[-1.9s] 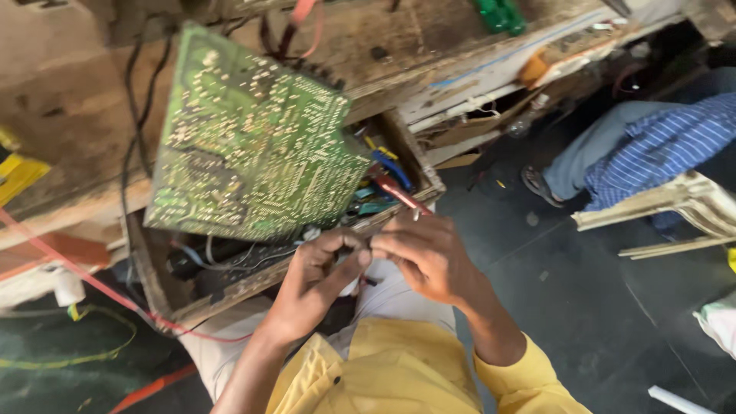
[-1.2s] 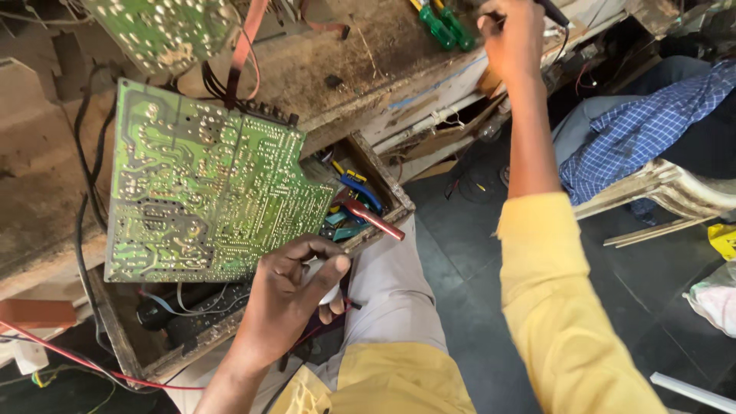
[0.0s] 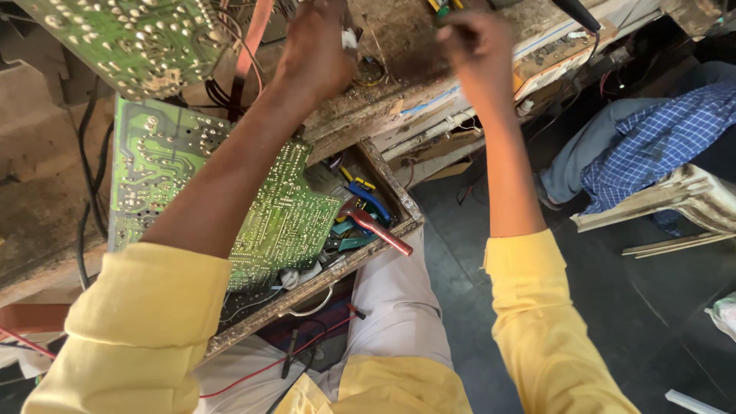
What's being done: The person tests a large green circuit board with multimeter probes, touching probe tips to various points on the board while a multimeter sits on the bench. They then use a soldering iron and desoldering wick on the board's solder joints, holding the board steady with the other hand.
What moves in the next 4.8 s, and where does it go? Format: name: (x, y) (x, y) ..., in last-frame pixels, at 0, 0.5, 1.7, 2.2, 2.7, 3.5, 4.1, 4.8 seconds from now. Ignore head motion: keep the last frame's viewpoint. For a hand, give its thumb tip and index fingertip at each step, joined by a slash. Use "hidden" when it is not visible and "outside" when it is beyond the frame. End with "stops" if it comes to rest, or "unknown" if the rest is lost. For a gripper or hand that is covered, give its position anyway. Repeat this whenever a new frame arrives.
large green circuit board: (224, 201) (224, 201) (224, 201) (224, 201) (224, 201) (224, 201) (230, 206) (241, 199)
black-handled soldering iron: (575, 12) (584, 15) (536, 49) (427, 68) (421, 62) (479, 92) (438, 152) (364, 201)
white desoldering wick spool: (348, 39) (361, 45) hidden hidden hidden (381, 64) (135, 191) (115, 192)
left hand: (348, 48)/(344, 23) (354, 55)/(362, 30) (357, 47)/(363, 25) (353, 49)/(360, 25) (355, 53)/(360, 26) (362, 74)/(377, 36) (150, 204)/(121, 182) (131, 197)/(105, 184)
right hand: (443, 33)/(444, 27) (572, 1)/(576, 7) (559, 59)/(557, 48) (435, 75)/(438, 64) (434, 71)/(435, 61) (514, 106)/(498, 103) (466, 154)/(450, 161) (420, 219)/(408, 184)

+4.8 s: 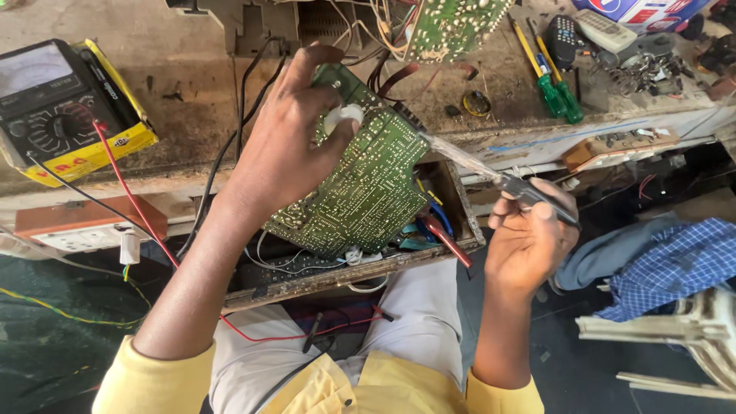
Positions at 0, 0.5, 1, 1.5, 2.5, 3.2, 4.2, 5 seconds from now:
black-handled soldering iron: (512, 185) (455, 174) (440, 170) (440, 168) (439, 151) (441, 152) stops
left hand: (352, 126)/(338, 110) (351, 126)/(338, 111) (349, 126)/(339, 114) (349, 126)/(340, 118) (362, 130)/(349, 124) (361, 128)/(351, 119) (361, 129)/(355, 122) (353, 122)/(348, 109)
right hand: (547, 213)/(539, 186) (470, 195)/(479, 174) (451, 189)/(465, 169) (454, 187)/(463, 168) (451, 169)/(457, 150) (454, 170)/(462, 148) (462, 177)/(471, 154) (459, 176)/(468, 153)

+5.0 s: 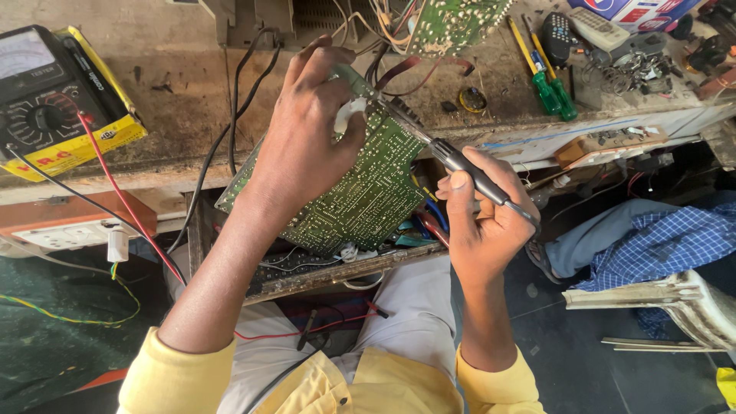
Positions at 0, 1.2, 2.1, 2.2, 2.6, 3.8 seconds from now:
large green circuit board: (337, 173) (338, 175) (338, 177) (337, 178) (328, 185) (310, 210)
black-handled soldering iron: (445, 153) (452, 153) (452, 158) (450, 159) (453, 177) (117, 343)
white desoldering wick spool: (350, 113) (353, 116) (353, 126) (351, 127) (334, 147) outside
left hand: (353, 117)/(348, 105) (360, 123)/(353, 108) (359, 130)/(355, 118) (358, 130)/(354, 119) (341, 152)/(340, 128) outside
right hand: (460, 173)/(470, 150) (469, 171)/(476, 152) (468, 179)/(476, 156) (468, 178)/(476, 156) (473, 201)/(481, 180) (96, 387)/(153, 321)

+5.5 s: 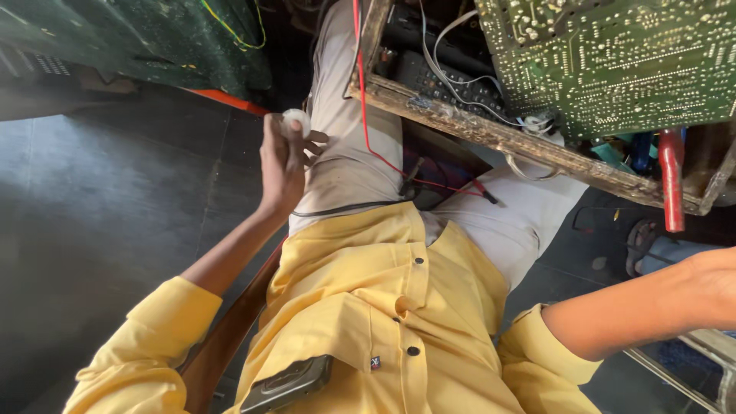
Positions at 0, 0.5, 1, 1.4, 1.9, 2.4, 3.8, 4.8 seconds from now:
large green circuit board: (609, 52) (609, 52) (609, 52) (609, 52) outside outside outside (629, 2)
white desoldering wick spool: (296, 122) (303, 112) (336, 91) (395, 54) outside outside outside outside
left hand: (291, 119)/(295, 125) (303, 111)/(303, 121) (300, 116)/(298, 114) (390, 66)/(399, 36) outside outside outside outside

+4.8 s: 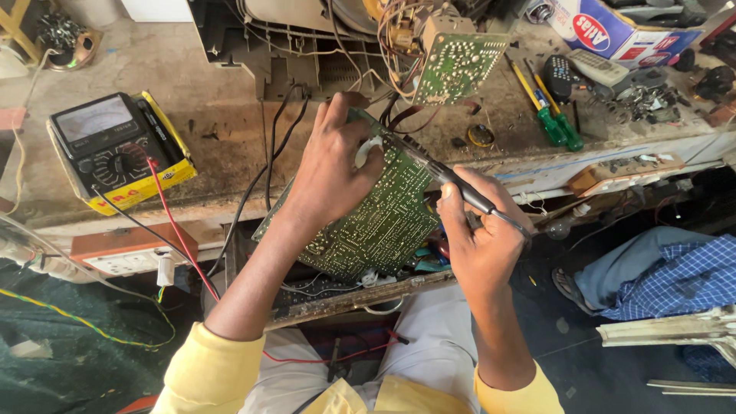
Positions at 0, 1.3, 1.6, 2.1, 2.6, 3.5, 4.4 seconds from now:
black-handled soldering iron: (442, 174) (443, 179) (446, 168) (450, 170) (454, 174) (454, 175) (456, 184)
right hand: (450, 188)/(457, 171) (451, 196)/(458, 174) (452, 182)/(459, 163) (460, 182)/(465, 161) (463, 190)/(469, 169) (465, 190)/(472, 169) (471, 200)/(477, 180)

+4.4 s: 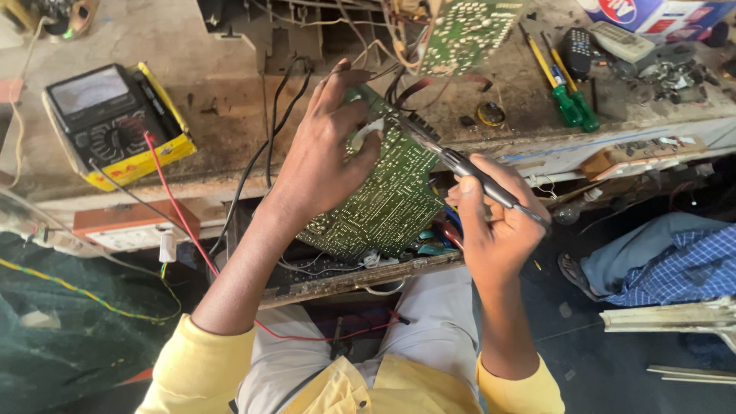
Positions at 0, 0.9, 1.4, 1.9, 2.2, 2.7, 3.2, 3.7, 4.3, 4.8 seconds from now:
large green circuit board: (359, 184) (340, 185) (340, 185) (340, 185) (347, 192) stops
black-handled soldering iron: (455, 162) (141, 371) (273, 295) (453, 223) (455, 195) (437, 182) (434, 177) (417, 169) (425, 152) (421, 158)
white desoldering wick spool: (367, 135) (187, 343) outside (279, 207) (349, 135) (350, 133) (351, 133) (352, 139) stops
left hand: (371, 138)/(367, 126) outside outside (278, 220)/(270, 205) (357, 143)/(348, 132) (356, 134)/(352, 126) (357, 134)/(352, 130) (357, 142)/(351, 134) stops
right hand: (470, 180)/(477, 158) (120, 398)/(165, 333) (280, 318)/(298, 273) (468, 248)/(484, 223) (468, 213)/(477, 194) (447, 197)/(455, 180) (444, 193)/(451, 176) (418, 184)/(429, 162) (434, 164)/(442, 145) (425, 171)/(436, 153)

